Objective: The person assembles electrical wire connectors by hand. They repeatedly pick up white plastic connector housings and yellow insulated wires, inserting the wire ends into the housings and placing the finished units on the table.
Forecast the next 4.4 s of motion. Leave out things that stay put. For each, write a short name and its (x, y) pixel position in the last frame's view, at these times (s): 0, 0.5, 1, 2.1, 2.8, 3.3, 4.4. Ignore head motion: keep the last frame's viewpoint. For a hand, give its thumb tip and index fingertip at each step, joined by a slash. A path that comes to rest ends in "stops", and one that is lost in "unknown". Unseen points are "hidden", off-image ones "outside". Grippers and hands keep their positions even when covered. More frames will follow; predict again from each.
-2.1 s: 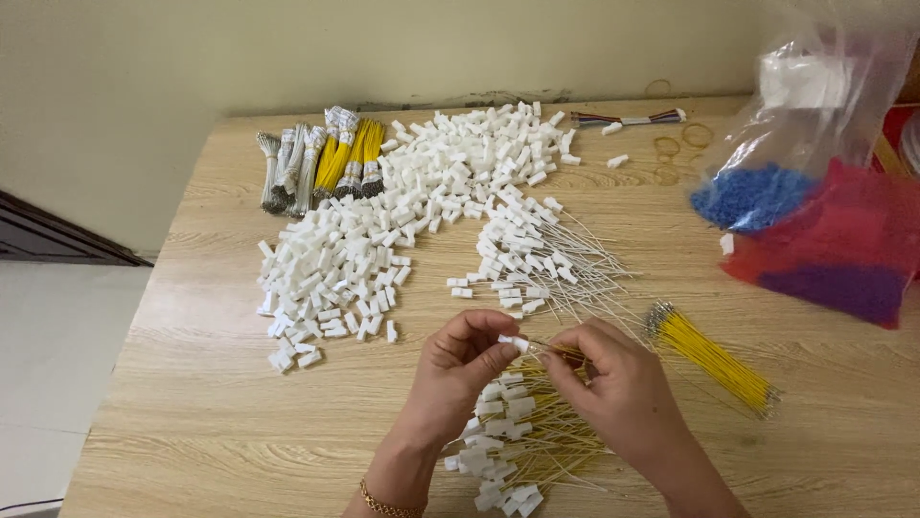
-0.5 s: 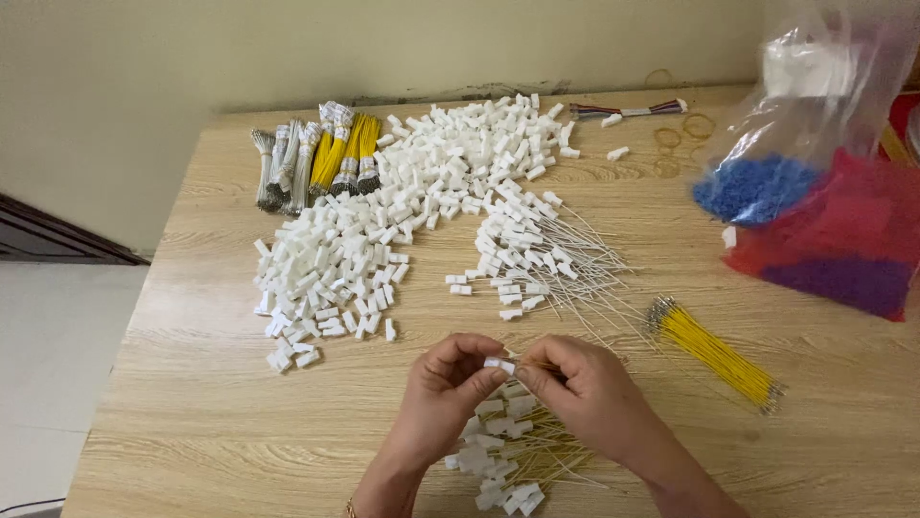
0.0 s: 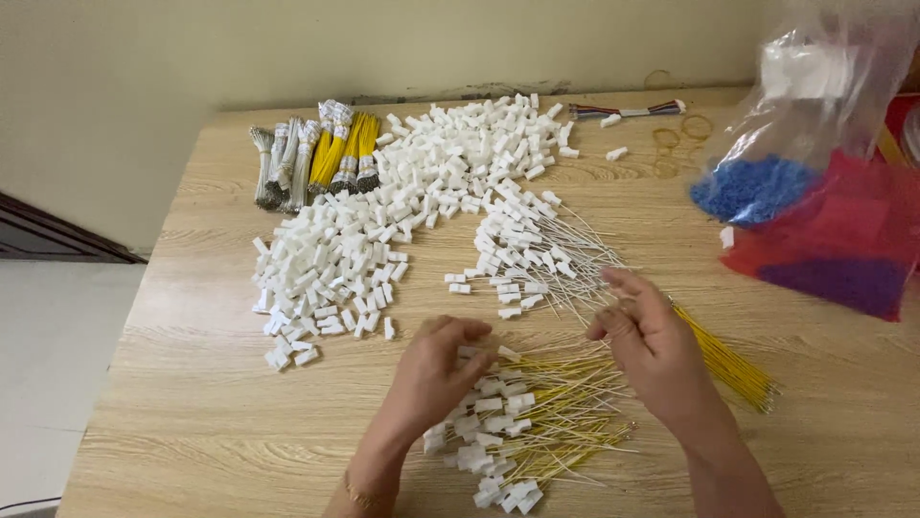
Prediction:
white connector housing with wire: (509, 312) (513, 311) (502, 339) (511, 349) (499, 351) hidden hidden
white connector housing with wire: (460, 288) (460, 288) (460, 288) (460, 288) (460, 288) (457, 295) (508, 352)
small bunch of yellow wires: (621, 305) (610, 335) (566, 346) (567, 354) (549, 341) (584, 336) (569, 351)
left hand: (491, 352)/(484, 333) (518, 313)/(509, 307) (489, 341)/(494, 331) (493, 344)/(509, 336) (489, 357)/(494, 349) (463, 302)/(457, 293) (508, 356)/(512, 337)
right hand: (605, 320)/(602, 280) (580, 337)/(573, 328) (539, 352)/(543, 345) (542, 359)/(548, 350) (548, 342)/(537, 341) (564, 340)/(565, 333) (548, 359)/(548, 351)

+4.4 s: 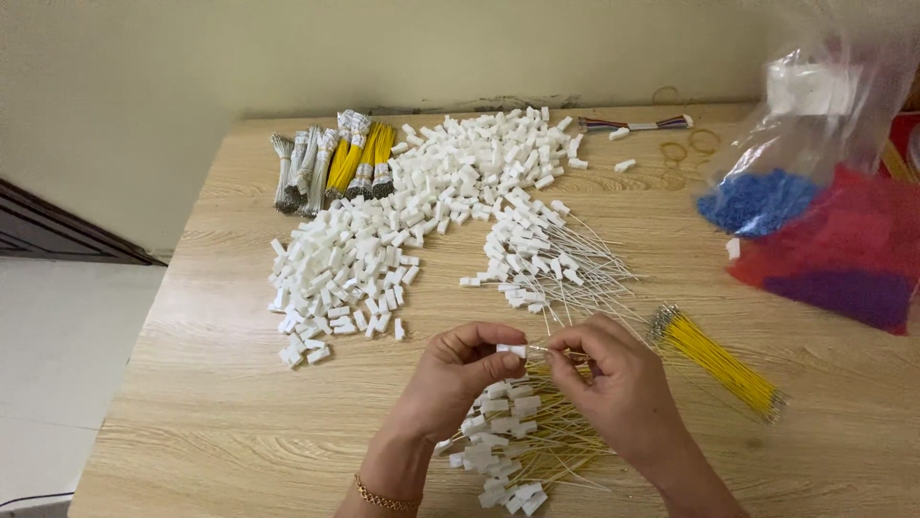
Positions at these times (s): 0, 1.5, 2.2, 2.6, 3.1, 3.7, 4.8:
white connector housing with wire: hidden hidden hidden hidden hidden (513, 288) (531, 347)
small bunch of yellow wires: (572, 354) (562, 363) (543, 346) (616, 334) (621, 341) (610, 338) (568, 353)
left hand: (512, 358)/(516, 341) (516, 357)/(522, 345) (514, 365)/(518, 356) (513, 273)/(519, 255) (515, 272)/(515, 265) (515, 294)/(519, 278) (536, 358)/(542, 345)
right hand: (551, 362)/(551, 354) (544, 368)/(547, 356) (544, 353)/(539, 351) (604, 336)/(613, 330) (594, 340)/(590, 325) (583, 336)/(580, 321) (558, 356)/(560, 346)

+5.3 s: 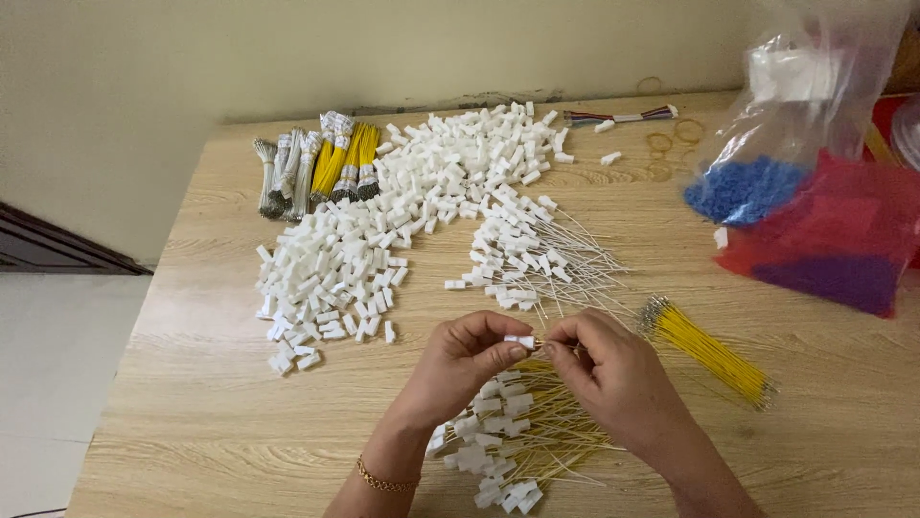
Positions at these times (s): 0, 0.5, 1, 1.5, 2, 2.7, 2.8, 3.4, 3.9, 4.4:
white connector housing with wire: hidden hidden hidden (525, 302) (526, 296) (536, 321) (534, 325) (539, 333) (537, 333) (523, 343)
small bunch of yellow wires: hidden hidden (667, 318) (698, 298) (721, 298) (608, 327) (600, 326) (587, 331) (576, 332) (562, 325)
left hand: (519, 350)/(527, 335) (521, 350)/(527, 342) (483, 373)/(482, 356) (526, 315)/(523, 294) (528, 304)/(526, 291) (525, 308)/(543, 312) (521, 310)/(542, 315) (526, 320)/(544, 324) (528, 320)/(540, 325) (515, 335)/(525, 336)
right hand: (552, 352)/(558, 343) (540, 348)/(547, 344) (660, 328)/(680, 313) (699, 305)/(708, 297) (712, 302)/(718, 297) (583, 335)/(581, 326) (579, 334)/(578, 320) (566, 345)/(576, 335) (563, 343)/(571, 335) (553, 335)/(556, 347)

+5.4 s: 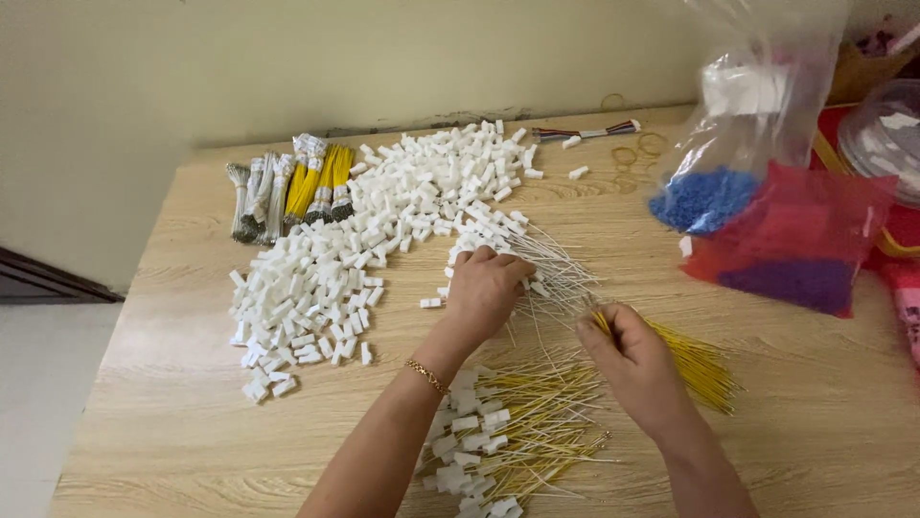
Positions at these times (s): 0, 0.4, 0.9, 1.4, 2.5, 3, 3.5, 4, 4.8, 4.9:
white connector housing with wire: hidden (523, 288) (509, 328) (501, 335) (506, 340) (501, 348) hidden hidden hidden hidden
small bunch of yellow wires: (602, 322) (600, 329) (573, 336) (564, 337) (542, 345) (534, 337) (615, 310) (629, 324) (555, 338) (554, 340)
left hand: (520, 290)/(530, 273) (523, 297)/(529, 285) (516, 336)/(516, 328) (501, 333)/(508, 329) (493, 335)/(502, 330) (492, 350)/(495, 347) (529, 293)/(533, 287) (534, 289)/(539, 287) (505, 351)/(513, 332) (506, 355)/(515, 335)
right hand: (583, 329)/(578, 330) (581, 332)/(572, 323) (542, 341)/(542, 333) (535, 342)/(534, 335) (531, 354)/(538, 341) (529, 340)/(529, 343) (605, 320)/(598, 311) (602, 330)/(597, 321) (540, 351)/(545, 337) (538, 351)/(543, 338)

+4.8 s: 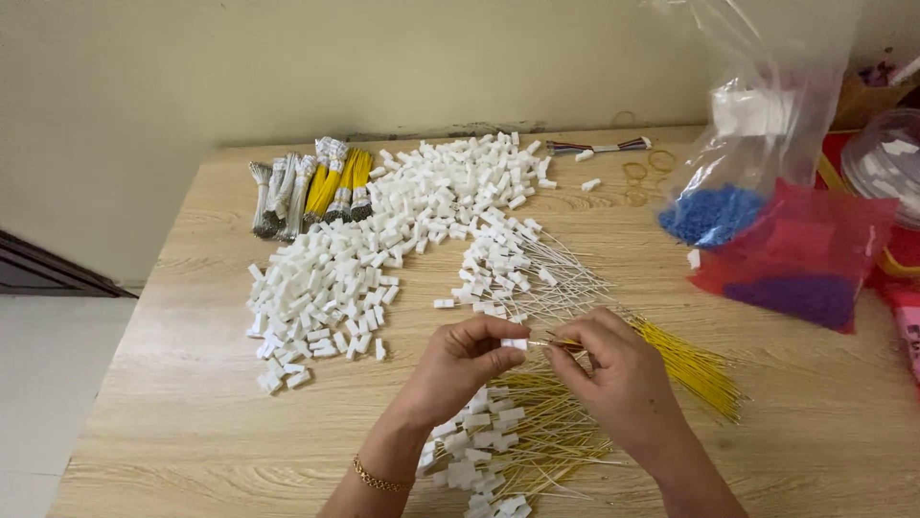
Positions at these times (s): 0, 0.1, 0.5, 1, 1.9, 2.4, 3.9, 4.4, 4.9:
white connector housing with wire: hidden hidden hidden hidden hidden (522, 299) (527, 350) (524, 348) (509, 354)
small bunch of yellow wires: (568, 342) (566, 344) (571, 343) (548, 353) (610, 328) (613, 337) (567, 354) (562, 350) (534, 354)
left hand: (518, 354)/(526, 337) (519, 359)/(527, 340) (516, 355)/(526, 338) (517, 362)/(525, 354) (510, 287)/(515, 283) (537, 307)/(533, 291) (513, 341)/(520, 336) (512, 340)/(517, 334) (499, 360)/(502, 356)
right hand: (553, 354)/(557, 342) (551, 355)/(556, 342) (551, 357)/(553, 351) (533, 362)/(541, 360) (598, 340)/(584, 332) (583, 340)/(579, 336) (550, 363)/(555, 348) (546, 358)/(550, 351) (529, 364)/(529, 356)

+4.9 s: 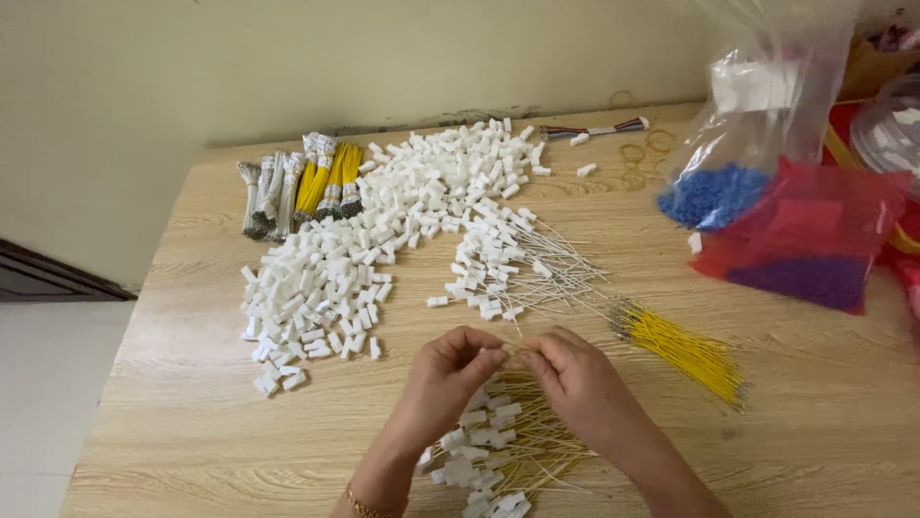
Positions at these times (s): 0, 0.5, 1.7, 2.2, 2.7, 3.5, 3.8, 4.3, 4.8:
white connector housing with wire: hidden hidden (507, 335) (512, 340) (515, 345) (497, 353) (497, 353) hidden hidden
white connector housing with wire: hidden hidden hidden hidden hidden hidden (472, 256) (488, 340) (488, 344)
small bunch of yellow wires: (532, 347) (619, 326) (571, 342) (566, 347) (548, 349) (566, 343) (568, 347) (539, 346) (546, 348)
left hand: (496, 354)/(500, 350) (531, 282)/(540, 269) (496, 336)/(506, 323) (501, 339)/(510, 327) (505, 342)/(511, 332) (475, 257)/(481, 243) (472, 263)/(470, 251) (493, 349)/(498, 333) (489, 350)/(498, 333)
right hand: (527, 358)/(527, 349) (599, 331)/(599, 320) (549, 348)/(552, 337) (541, 353)/(539, 340) (532, 355)/(535, 347) (554, 344)/(556, 321) (546, 350)/(545, 343) (520, 353)/(518, 342) (527, 353)/(527, 341)

